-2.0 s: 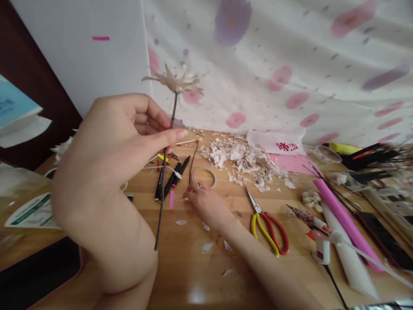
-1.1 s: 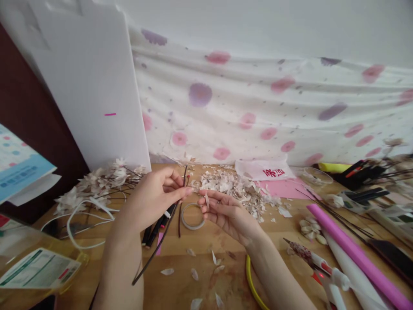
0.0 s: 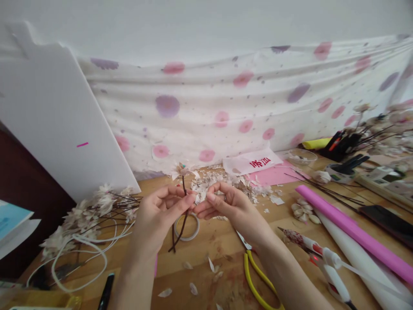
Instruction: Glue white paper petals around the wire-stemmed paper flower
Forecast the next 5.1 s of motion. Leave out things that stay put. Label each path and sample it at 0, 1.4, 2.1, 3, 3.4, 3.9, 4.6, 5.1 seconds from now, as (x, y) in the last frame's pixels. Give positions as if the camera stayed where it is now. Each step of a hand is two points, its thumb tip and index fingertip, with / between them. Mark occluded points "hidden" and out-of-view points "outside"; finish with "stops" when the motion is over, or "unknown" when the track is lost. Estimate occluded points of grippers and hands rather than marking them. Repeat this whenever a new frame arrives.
wire-stemmed white paper flower: (183, 174) (215, 190) (215, 190) (204, 184) (202, 183) (204, 184) (210, 187) (213, 191)
white paper petal: (198, 198) (232, 200) (227, 216) (226, 218) (221, 220) (225, 223) (227, 219) (225, 215)
left hand: (196, 193)/(188, 195) (235, 221)/(213, 226) (236, 222)/(215, 228) (229, 215)/(213, 221) (223, 212)/(207, 219) (225, 215)/(208, 223) (227, 217)/(208, 224) (221, 212)/(210, 222)
right hand: (205, 194)/(209, 200) (239, 196)/(240, 205) (229, 207)/(235, 215) (229, 219)/(227, 226) (232, 220)/(214, 221) (237, 223)/(229, 234) (230, 222)/(223, 219) (234, 215)/(224, 224)

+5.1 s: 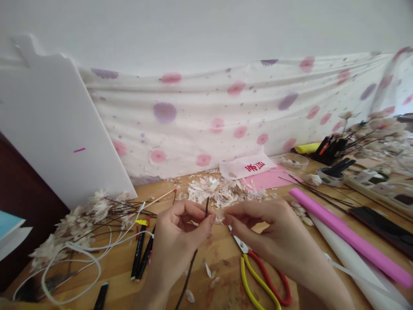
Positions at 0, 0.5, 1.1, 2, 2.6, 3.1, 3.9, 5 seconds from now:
wire-stemmed white paper flower: (208, 194) (206, 189) (210, 188) (223, 195) (225, 196) (225, 196) (223, 194) (206, 215)
white paper petal: (219, 217) (219, 214) (226, 197) (231, 196) (232, 196) (233, 195) (234, 196) (228, 214)
left hand: (215, 215)/(205, 224) (215, 214)/(202, 222) (227, 216)/(210, 224) (240, 223)/(219, 230) (240, 225)/(220, 229) (242, 225)/(219, 230) (235, 219)/(218, 228) (207, 208)/(204, 212)
right hand: (228, 216)/(218, 226) (220, 215)/(220, 206) (237, 205)/(228, 206) (241, 199)/(238, 204) (241, 199)/(240, 203) (241, 199)/(241, 203) (240, 197)/(242, 199) (223, 231)/(226, 226)

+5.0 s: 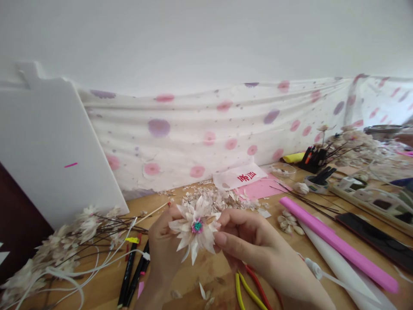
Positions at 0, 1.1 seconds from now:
left hand: (197, 221)/(194, 225) (185, 220)/(184, 224)
right hand: (207, 242)/(212, 237) (228, 213)/(216, 201)

